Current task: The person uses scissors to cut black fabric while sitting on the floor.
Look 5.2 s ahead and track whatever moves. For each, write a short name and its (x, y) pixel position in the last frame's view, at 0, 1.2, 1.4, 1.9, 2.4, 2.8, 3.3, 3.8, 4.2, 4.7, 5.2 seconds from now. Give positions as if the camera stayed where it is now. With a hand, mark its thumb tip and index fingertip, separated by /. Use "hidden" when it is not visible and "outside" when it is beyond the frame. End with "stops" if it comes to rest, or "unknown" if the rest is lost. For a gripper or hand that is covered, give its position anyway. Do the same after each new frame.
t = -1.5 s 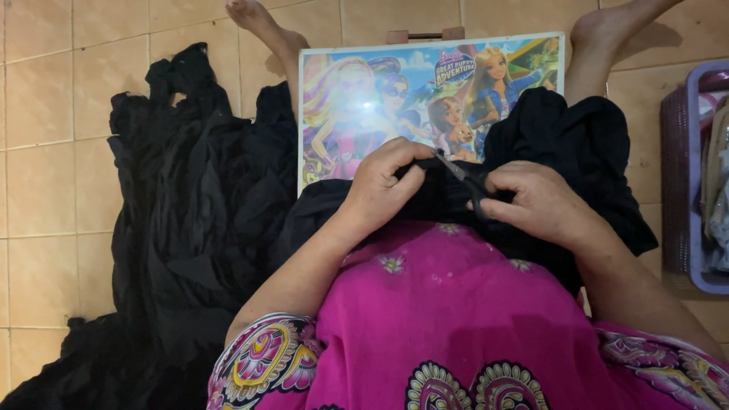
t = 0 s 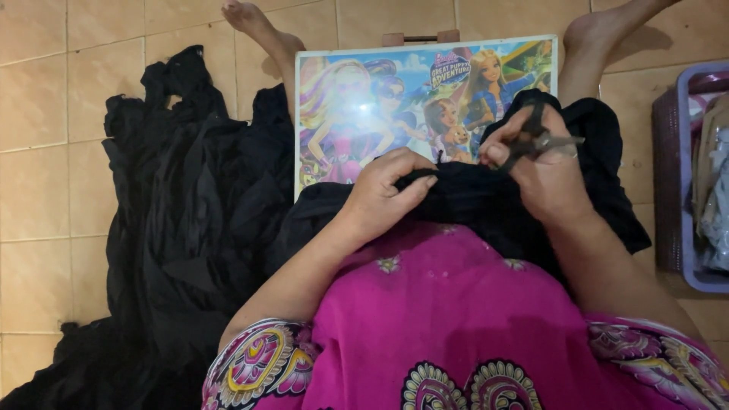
black-handled scissors: (531, 143) (441, 158) (493, 129) (506, 141) (489, 156) (486, 162) (697, 135) (555, 167) (537, 166) (552, 157) (560, 109)
black garment: (461, 194) (443, 203) (441, 193) (443, 194) (438, 195) (431, 192) (462, 209) (462, 198) (475, 202) (319, 136) (332, 127)
black fabric offcut: hidden hidden hidden hidden hidden hidden (695, 79) (475, 21) outside stops
left hand: (431, 176)/(438, 171) (420, 190)/(416, 184) (389, 171)/(391, 168) (392, 185)/(394, 172) (385, 174)/(391, 164) (437, 225)/(414, 144) (377, 250)/(372, 235) unknown
right hand: (483, 145)/(500, 130) (430, 177)/(435, 147) (473, 140)/(486, 117) (468, 158)/(489, 131) (459, 173)/(470, 150) (445, 188)/(456, 149) (650, 110)/(691, 72) (533, 181)/(530, 167) (522, 181)/(516, 169) (540, 172)/(539, 150) (551, 125)/(567, 102)

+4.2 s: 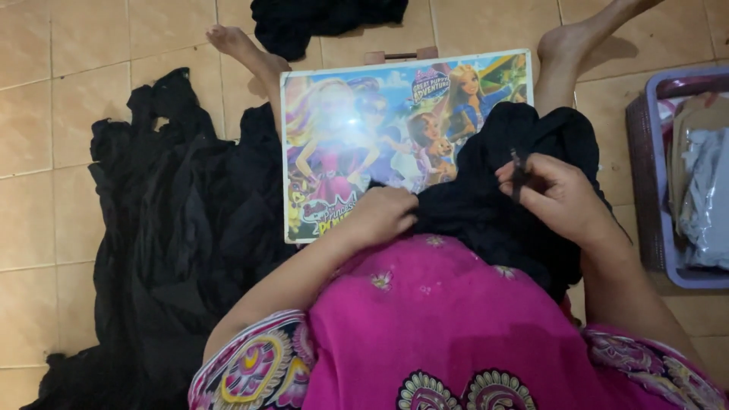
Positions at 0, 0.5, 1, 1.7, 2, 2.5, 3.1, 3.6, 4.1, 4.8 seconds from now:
black-handled scissors: (518, 173) (532, 164) (534, 119) (468, 199) (633, 114) (609, 32) (533, 145) (519, 145) (500, 182) (590, 104)
black garment: (461, 211) (303, 154) (313, 147) (363, 170) (396, 143) (432, 155) (424, 163) (436, 190) (417, 152) (446, 140)
left hand: (411, 217)/(411, 208) (170, 123)/(187, 93) (204, 118)/(213, 93) (292, 198)/(298, 128) (242, 114)/(256, 91) (284, 120)/(282, 107) (414, 196)/(423, 188) (390, 145)/(402, 146) (370, 113)/(380, 96) (439, 196)/(435, 174)
right hand: (505, 188)/(499, 177) (522, 179)/(520, 158) (527, 134)/(540, 112) (451, 190)/(461, 180) (543, 139)/(574, 120) (567, 55)/(587, 26) (509, 157)/(524, 145) (480, 158)/(504, 132) (457, 195)/(488, 159) (517, 126)/(544, 109)

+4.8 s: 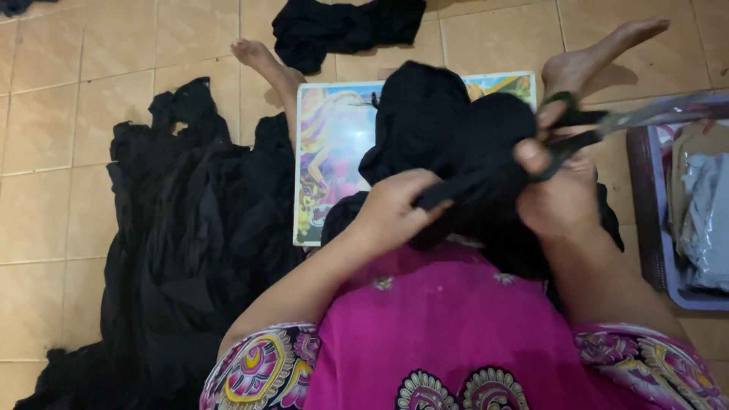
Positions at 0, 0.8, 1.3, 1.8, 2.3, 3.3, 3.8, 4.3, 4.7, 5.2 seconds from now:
black-handled scissors: (592, 125) (489, 178) (600, 125) (485, 202) (550, 134) (494, 187) (527, 173) (462, 187) (461, 196) (497, 188)
black garment: (456, 154) (425, 157) (444, 165) (419, 148) (430, 163) (422, 151) (433, 169) (420, 161) (418, 150) (423, 162)
left hand: (446, 208)/(443, 187) (426, 182)/(447, 160) (412, 167)/(411, 162) (430, 180)/(437, 182) (440, 214)/(418, 223) (437, 196)/(439, 185) (427, 189)/(431, 173) (410, 172)/(410, 164) (423, 193)/(427, 174) (381, 151)/(381, 130)
right hand: (523, 143)/(549, 128) (454, 183)/(472, 169) (532, 157)/(551, 130) (449, 212)/(471, 184) (488, 147)/(510, 137) (447, 190)/(470, 177) (473, 168)/(488, 153) (459, 203)/(488, 197) (458, 211)/(474, 206) (491, 197)/(481, 176)

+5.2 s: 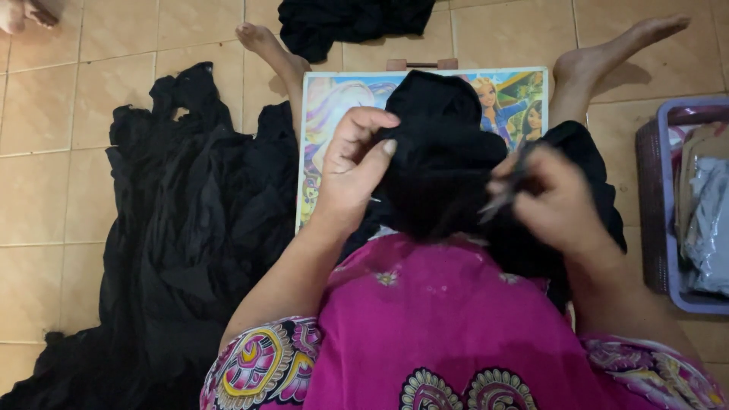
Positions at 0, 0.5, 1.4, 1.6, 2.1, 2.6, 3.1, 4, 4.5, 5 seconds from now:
black-handled scissors: (510, 188) (618, 136) (657, 88) (715, 113) (475, 123) (441, 227) (471, 216) (476, 176) (499, 176) (489, 174)
black garment: (439, 159) (446, 166) (474, 121) (470, 143) (420, 20) (361, 198) (390, 202) (384, 186) (383, 185) (375, 183)
left hand: (395, 147)/(396, 125) (436, 127)/(443, 110) (463, 48)/(484, 4) (507, 65)/(517, 28) (189, 70)/(152, 72) (158, 266)/(157, 237) (367, 201)/(361, 172) (430, 191)/(429, 207) (419, 192)/(427, 208) (452, 213)/(437, 191)
right hand: (503, 197)/(494, 176) (569, 124)/(578, 125) (573, 85)/(621, 63) (570, 103)/(605, 71) (444, 120)/(442, 99) (450, 240)/(451, 234) (460, 233)/(465, 223) (463, 189)/(470, 160) (460, 183)/(471, 156) (454, 181)/(463, 167)

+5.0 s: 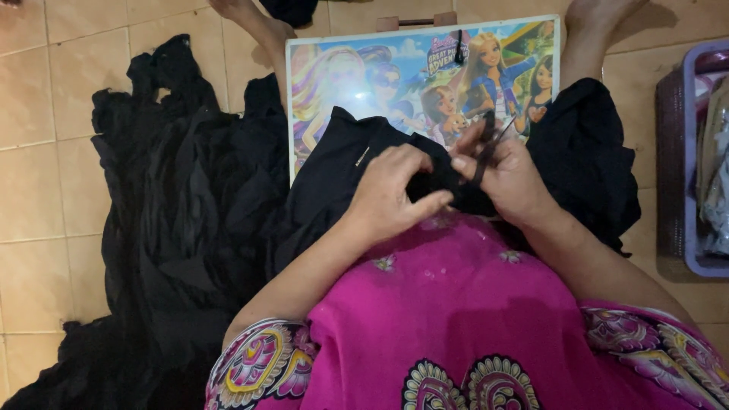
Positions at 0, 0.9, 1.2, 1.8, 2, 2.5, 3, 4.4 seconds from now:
black-handled scissors: (487, 148) (490, 148) (507, 138) (484, 147) (510, 138) (493, 149) (466, 172) (487, 156)
left hand: (448, 194)/(431, 170) (436, 178)/(435, 178) (421, 155)/(430, 163) (432, 165)/(433, 182) (420, 164)/(422, 179) (440, 181)/(443, 181) (401, 142)/(404, 136) (437, 175)/(439, 169)
right hand: (450, 158)/(459, 141) (451, 160)/(463, 139) (467, 144)/(485, 128) (449, 168)/(461, 140) (466, 156)/(485, 125) (450, 168)/(464, 141) (457, 190)/(480, 181) (451, 175)/(463, 144)

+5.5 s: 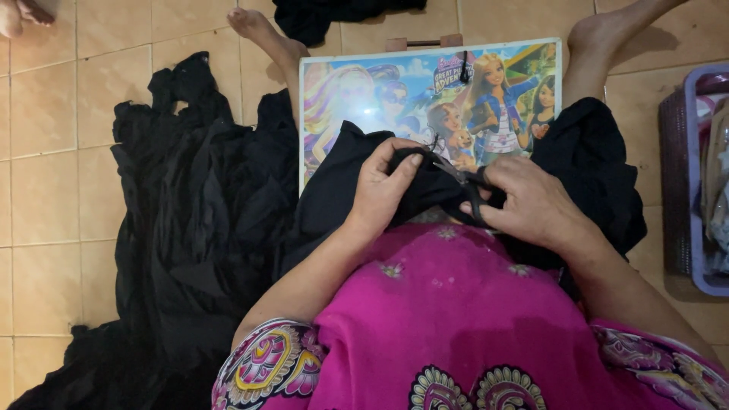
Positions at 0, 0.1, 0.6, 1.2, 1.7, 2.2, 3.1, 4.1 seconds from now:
black-handled scissors: (460, 178) (461, 176) (461, 180) (511, 165) (495, 176) (471, 181) (488, 157) (483, 182)
small black fabric strip: hidden hidden hidden hidden hidden hidden (445, 166) (306, 93)
left hand: (418, 156)/(423, 146) (422, 159)/(427, 149) (430, 168)/(434, 156) (448, 184)/(452, 164) (423, 163)/(427, 150) (423, 168)/(428, 153) (448, 189)/(453, 157) (333, 119)/(318, 78)
right hand: (469, 209)/(489, 197) (473, 207)/(488, 195) (477, 207)/(491, 197) (461, 182)/(472, 158) (468, 190)/(474, 183) (479, 202)/(499, 192) (453, 177)/(463, 152) (465, 198)/(469, 189)

